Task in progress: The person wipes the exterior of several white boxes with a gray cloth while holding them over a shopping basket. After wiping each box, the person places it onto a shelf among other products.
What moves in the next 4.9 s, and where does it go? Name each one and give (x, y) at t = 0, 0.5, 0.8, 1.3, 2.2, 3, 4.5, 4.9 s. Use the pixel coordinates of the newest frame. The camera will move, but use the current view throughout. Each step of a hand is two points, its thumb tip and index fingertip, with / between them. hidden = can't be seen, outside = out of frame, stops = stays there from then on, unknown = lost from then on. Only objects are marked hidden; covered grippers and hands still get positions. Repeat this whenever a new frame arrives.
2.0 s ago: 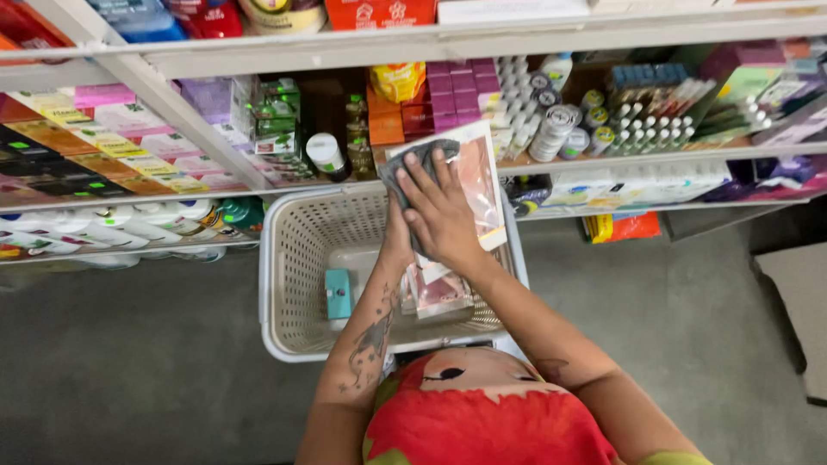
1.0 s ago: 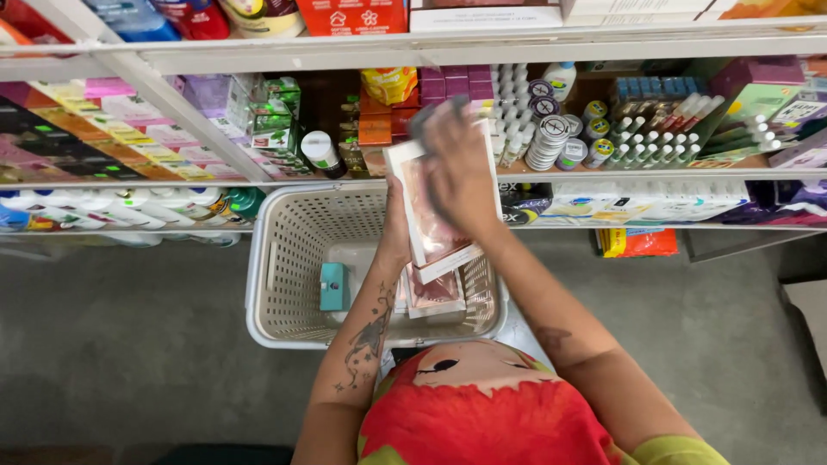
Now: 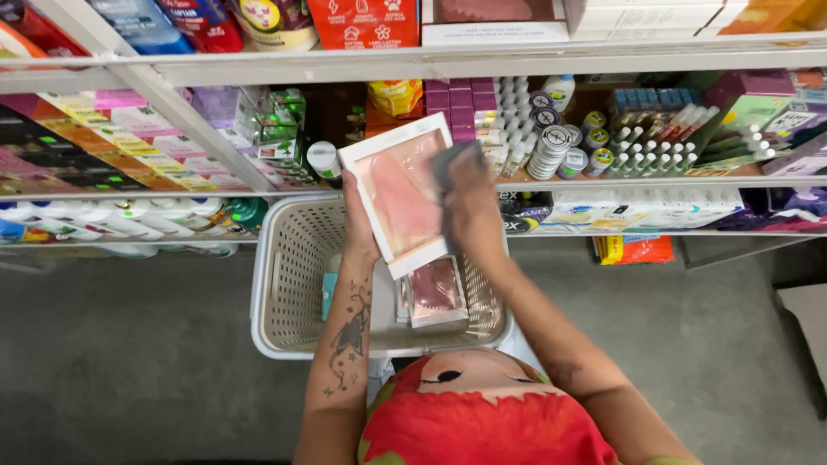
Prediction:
gray cloth: (452, 181) (440, 224) (425, 165) (402, 164) (407, 204) (393, 214) (474, 203) (391, 209)
white window box with pink contents: (407, 194) (413, 185) (417, 217) (425, 208) (428, 201) (417, 199) (413, 199) (415, 206)
left hand: (341, 164)/(377, 161) (384, 189)/(395, 161) (391, 203)/(421, 186) (384, 202)/(411, 187) (371, 189)/(404, 174) (380, 196)/(410, 175) (364, 184)/(367, 171) (370, 204)/(398, 181)
right hand: (450, 190)/(451, 165) (421, 227)/(432, 186) (422, 175)/(420, 133) (397, 183)/(390, 139) (388, 246)/(384, 200) (393, 247)/(387, 200) (463, 190)/(463, 187) (393, 239)/(376, 196)

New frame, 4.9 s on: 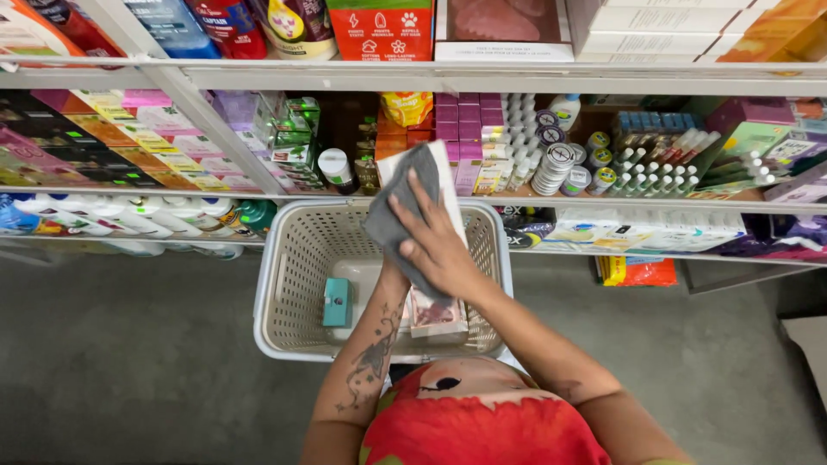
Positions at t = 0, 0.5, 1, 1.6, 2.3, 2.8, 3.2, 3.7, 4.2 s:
gray cloth: (403, 213) (399, 209) (400, 209) (453, 230) (396, 220) (407, 216) (431, 198) (458, 206) (397, 221)
white window box with pink contents: (424, 213) (421, 215) (427, 222) (414, 210) (422, 216) (421, 214) (397, 217) (410, 221) (403, 208)
left hand: (381, 209)/(408, 189) (357, 198)/(392, 177) (366, 206)/(402, 184) (393, 201)/(366, 156) (366, 229)/(401, 201) (365, 210)/(397, 187) (350, 214)/(373, 177) (338, 201)/(362, 197) (389, 193)/(383, 163)
right hand: (404, 242)/(389, 200) (383, 263)/(375, 216) (385, 256)/(377, 212) (435, 229)/(448, 198) (378, 277)/(366, 229) (385, 268)/(376, 225) (418, 219)/(414, 183) (445, 204)/(447, 180) (390, 251)/(382, 205)

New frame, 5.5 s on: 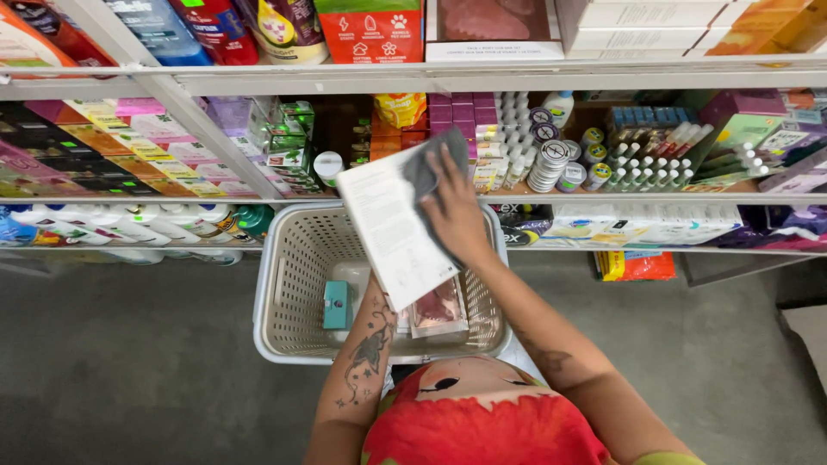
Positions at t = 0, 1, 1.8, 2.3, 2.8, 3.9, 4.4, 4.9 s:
gray cloth: (434, 181) (431, 172) (455, 179) (412, 222) (438, 214) (413, 204) (472, 247) (567, 229)
white window box with pink contents: (401, 226) (408, 228) (423, 233) (415, 229) (423, 234) (426, 223) (395, 220) (506, 127)
left hand: (381, 195)/(402, 159) (386, 228)/(408, 231) (371, 222)/(396, 210) (366, 217)/(384, 237) (394, 235)/(397, 239) (355, 215)/(385, 240) (315, 197)/(350, 185) (476, 246)/(423, 140)
right hand: (423, 196)/(425, 155) (425, 180)/(427, 135) (484, 132)/(474, 135) (401, 234)/(389, 200) (430, 167)/(426, 134) (376, 226)/(371, 179) (450, 241)/(458, 202) (577, 171)/(580, 148)

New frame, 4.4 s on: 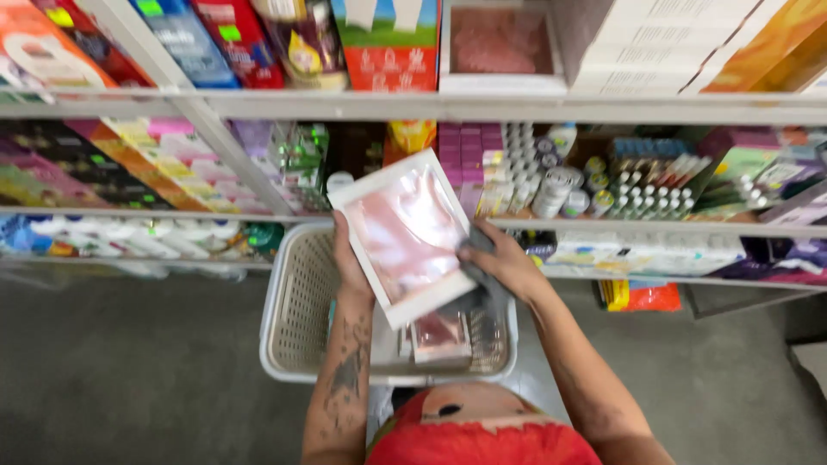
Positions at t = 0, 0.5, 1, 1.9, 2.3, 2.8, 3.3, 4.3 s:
gray cloth: (481, 265) (574, 249) (585, 206) (568, 156) (552, 177) (539, 173) (529, 163) (555, 170)
white window box with pink contents: (407, 236) (518, 150) (521, 118) (518, 51) stops
left hand: (331, 213)/(364, 202) (488, 261)/(440, 160) (471, 177)/(437, 121) (464, 103)/(449, 90) (457, 88)/(442, 85) (462, 124)/(435, 110) (452, 112)/(443, 113) (461, 106)/(458, 120)
right hand: (459, 258)/(467, 222) (584, 193)/(587, 172) (617, 137)/(605, 114) (569, 117)/(588, 89) (543, 134)/(581, 83) (563, 132)/(579, 115) (565, 112)/(568, 113) (557, 134)/(574, 142)

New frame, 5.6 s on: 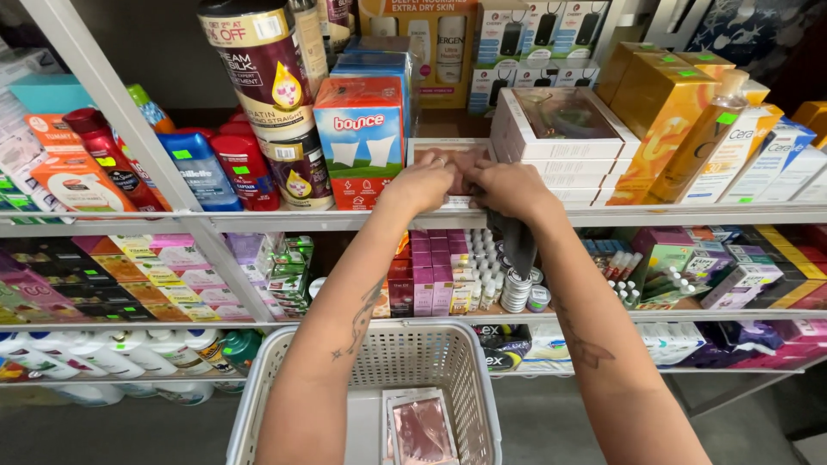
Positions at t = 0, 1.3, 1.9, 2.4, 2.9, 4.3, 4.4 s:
gray cloth: (516, 239) (468, 258) (466, 251) (470, 247) (473, 249) (421, 390) (421, 389)
white window box with pink contents: (423, 430) (423, 430) (423, 430) (423, 430) (423, 430) (408, 381) (410, 386)
left hand: (447, 195)/(445, 181) (414, 219)/(405, 207) (413, 213)/(407, 210) (413, 211)/(403, 203) (413, 209)/(404, 202) (396, 372)/(391, 376) (403, 373)/(394, 378)
right hand: (479, 202)/(472, 183) (495, 216)/(513, 200) (500, 215)/(511, 218) (502, 204)/(511, 206) (501, 204)/(507, 211) (417, 379)/(428, 365) (419, 375)/(431, 361)

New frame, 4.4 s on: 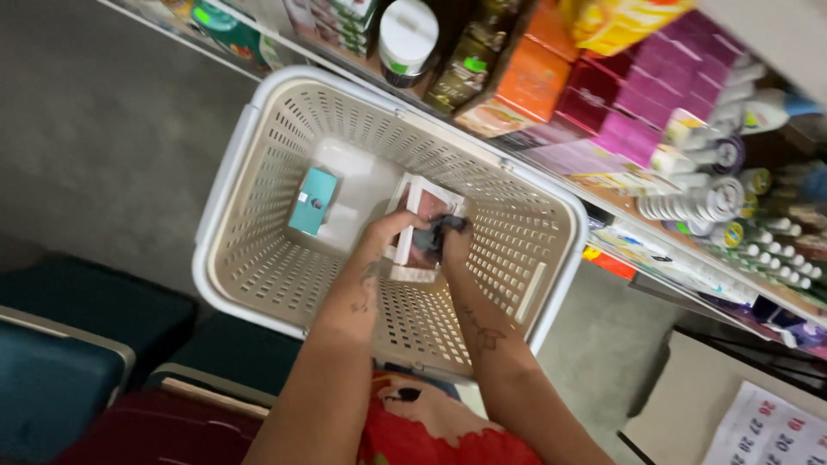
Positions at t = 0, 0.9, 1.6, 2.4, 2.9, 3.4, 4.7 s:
gray cloth: (434, 236) (526, 347) (594, 290) (679, 318) (648, 331) (641, 324) (608, 346)
white window box with pink contents: (425, 229) (568, 334) (557, 320) (608, 338) (630, 353) (626, 400) (529, 285)
left hand: (434, 232)/(414, 218) (483, 290)/(501, 245) (426, 253)/(491, 204) (542, 256)/(533, 239) (505, 273)/(544, 224) (456, 264)/(517, 233) (487, 261)/(508, 243)
right hand: (442, 223)/(461, 212) (522, 298)/(496, 269) (619, 254)/(697, 202) (760, 263)/(801, 211) (651, 294)/(730, 255) (629, 306)/(695, 220) (661, 266)/(695, 229)

